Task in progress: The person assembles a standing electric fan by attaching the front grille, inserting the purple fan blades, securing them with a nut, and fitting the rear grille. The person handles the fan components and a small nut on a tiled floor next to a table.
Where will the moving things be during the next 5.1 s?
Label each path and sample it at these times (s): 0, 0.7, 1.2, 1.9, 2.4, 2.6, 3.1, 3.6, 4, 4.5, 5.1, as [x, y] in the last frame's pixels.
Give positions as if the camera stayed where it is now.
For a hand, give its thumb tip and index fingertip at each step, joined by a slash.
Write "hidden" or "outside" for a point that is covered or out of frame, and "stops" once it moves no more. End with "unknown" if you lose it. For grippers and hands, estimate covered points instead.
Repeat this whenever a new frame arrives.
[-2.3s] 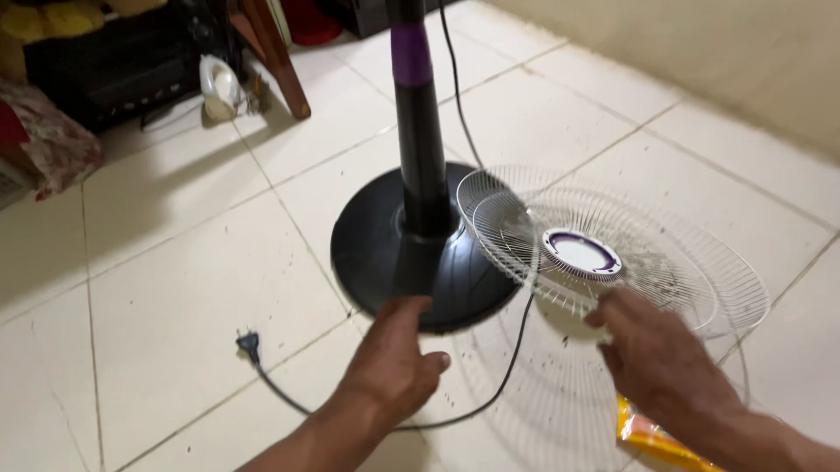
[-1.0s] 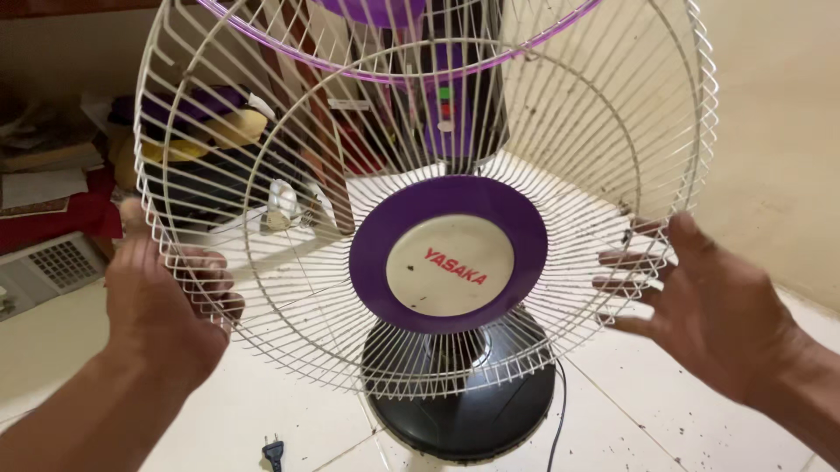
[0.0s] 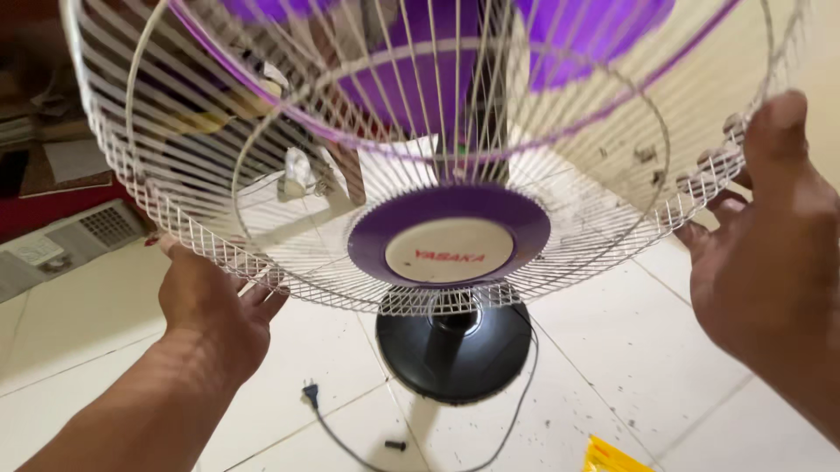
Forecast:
white wire front fan grille: [444, 197] [528, 95] [589, 94] [528, 113] [533, 83] [545, 75] [558, 39] [519, 52] [505, 62] [515, 96] [492, 118]
purple plastic rim ring: [453, 151] [453, 151] [453, 151] [453, 151] [453, 151] [564, 0] outside outside outside [536, 6] [542, 192]
left hand: [162, 238]/[220, 258] outside outside outside outside unknown

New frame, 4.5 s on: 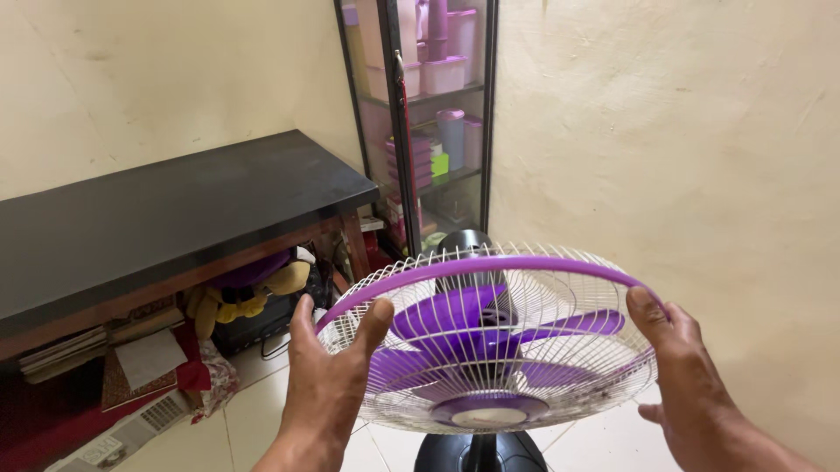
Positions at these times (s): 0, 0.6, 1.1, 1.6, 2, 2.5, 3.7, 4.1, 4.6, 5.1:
white wire front fan grille: [486, 361] [491, 382] stops
purple plastic rim ring: [488, 328] [522, 340] stops
small black oscillation knob: outside outside outside outside outside hidden [479, 405] [473, 233] [477, 246] [461, 280]
left hand: [386, 304]/[302, 310] [375, 407]/[297, 420] outside outside outside outside [405, 376]/[398, 363] [431, 241]/[419, 246] [440, 244]/[429, 281] [441, 281]/[429, 300]
right hand: [643, 289]/[661, 306] [657, 383]/[691, 372] outside outside outside outside [488, 406]/[500, 405] [505, 231]/[508, 244] [494, 239]/[496, 238] [467, 271]/[473, 270]

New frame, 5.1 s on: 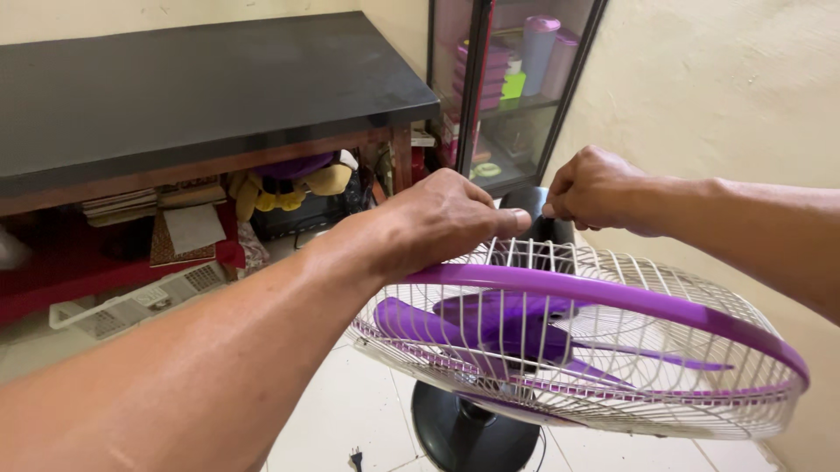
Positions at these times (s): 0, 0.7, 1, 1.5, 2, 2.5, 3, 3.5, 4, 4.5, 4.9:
white wire front fan grille: [551, 374] [551, 374] [551, 374] [551, 374] [551, 374] [551, 374] [551, 374] [551, 374] [551, 374] [551, 374] [549, 351]
purple plastic rim ring: [577, 334] [577, 334] [577, 334] [577, 334] [577, 334] [577, 334] [577, 334] [577, 334] [577, 334] [577, 334] [547, 290]
small black oscillation knob: [546, 223] [623, 145] stops
left hand: [532, 220]/[504, 240] [501, 195]/[481, 220] [483, 172]/[477, 193] [372, 400]/[366, 329] outside unknown
right hand: [549, 212]/[555, 212] [586, 187]/[586, 193] [684, 156]/[673, 165] outside unknown

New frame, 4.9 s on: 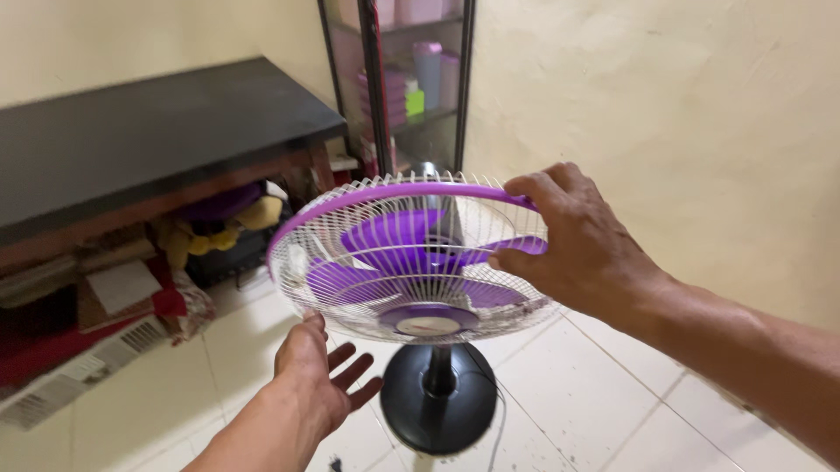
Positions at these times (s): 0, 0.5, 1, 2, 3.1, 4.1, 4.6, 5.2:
white wire front fan grille: [427, 288] [424, 281] [379, 275] [386, 267] [408, 241] [432, 239] [427, 243] [422, 303]
purple plastic rim ring: [417, 252] [419, 242] [375, 222] [376, 223] [399, 200] [408, 224] [413, 213] [394, 243]
black standing fan with rear grille: [440, 334] [433, 292] [415, 280] [426, 298] [431, 296] [423, 301] stops
left hand: [313, 317]/[325, 328] [323, 285]/[342, 285] [328, 293]/[379, 288] [349, 290]/[379, 274] [331, 289]/[373, 275] [345, 304]/[378, 288] [331, 316]/[366, 302] [282, 349]/[318, 353]
right hand: [493, 262]/[505, 190] [465, 207]/[496, 194] [488, 249]/[505, 185] [466, 254]/[483, 189] [488, 216]/[532, 173] [515, 234]/[560, 202] [533, 214]/[580, 167] [520, 270]/[552, 227]

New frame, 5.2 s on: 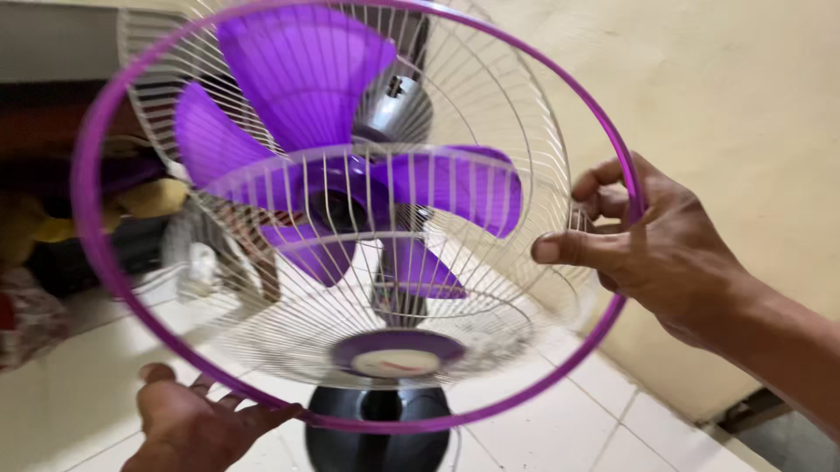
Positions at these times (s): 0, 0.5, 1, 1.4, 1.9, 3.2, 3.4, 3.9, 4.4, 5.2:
white wire front fan grille: [391, 302] outside outside outside hidden outside outside outside outside outside
purple plastic rim ring: [357, 210] outside hidden hidden hidden outside outside outside outside outside
left hand: [160, 371]/[223, 376] [137, 393]/[248, 462] outside outside outside outside outside outside outside outside/[32, 422]
right hand: [544, 253]/[578, 200] [544, 425]/[557, 405] outside outside outside outside outside outside outside outside

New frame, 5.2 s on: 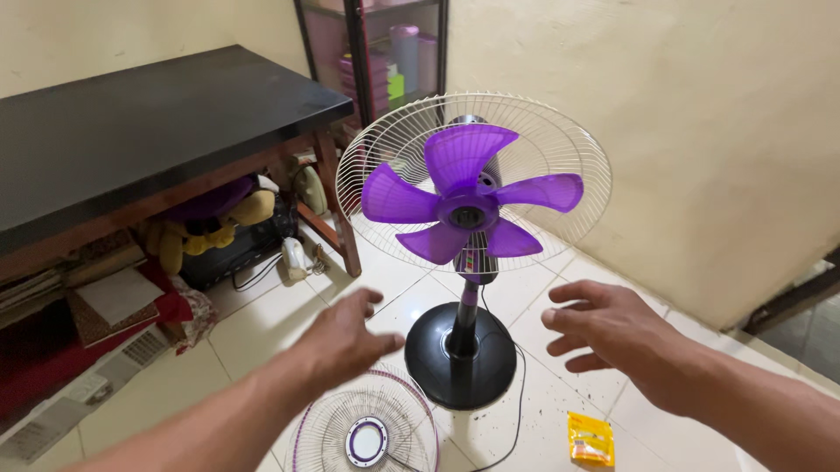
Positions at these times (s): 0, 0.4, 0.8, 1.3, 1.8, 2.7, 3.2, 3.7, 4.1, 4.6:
black standing fan with rear grille: [474, 262] [474, 262] [493, 214] [462, 173] [451, 191] [450, 210] [447, 211] [444, 220] [444, 224] [437, 210]
purple fan blades: [467, 207] [467, 207] [458, 206] [495, 197] [508, 214] [498, 207] [496, 219] [492, 218] stops
black round blade nut: [467, 216] [467, 216] [467, 216] [492, 193] [495, 198] [499, 208] [486, 218] [493, 227] [489, 227] [483, 215]
left hand: [401, 346]/[375, 304] [448, 236]/[414, 195] [419, 203]/[427, 146] [449, 174]/[461, 166] [498, 190]/[483, 166] [479, 199]/[479, 202] [475, 205]/[480, 204] [458, 209]/[467, 206] [458, 206]/[463, 200] [455, 203]/[458, 198]
right hand: [540, 311]/[550, 306] [564, 266]/[564, 269] [524, 217]/[522, 232] [492, 179]/[479, 180] [501, 200]/[491, 204] [486, 210]/[498, 209] [488, 212]/[485, 211] [492, 229]/[489, 222] [490, 229]/[479, 223] [504, 212]/[492, 209]

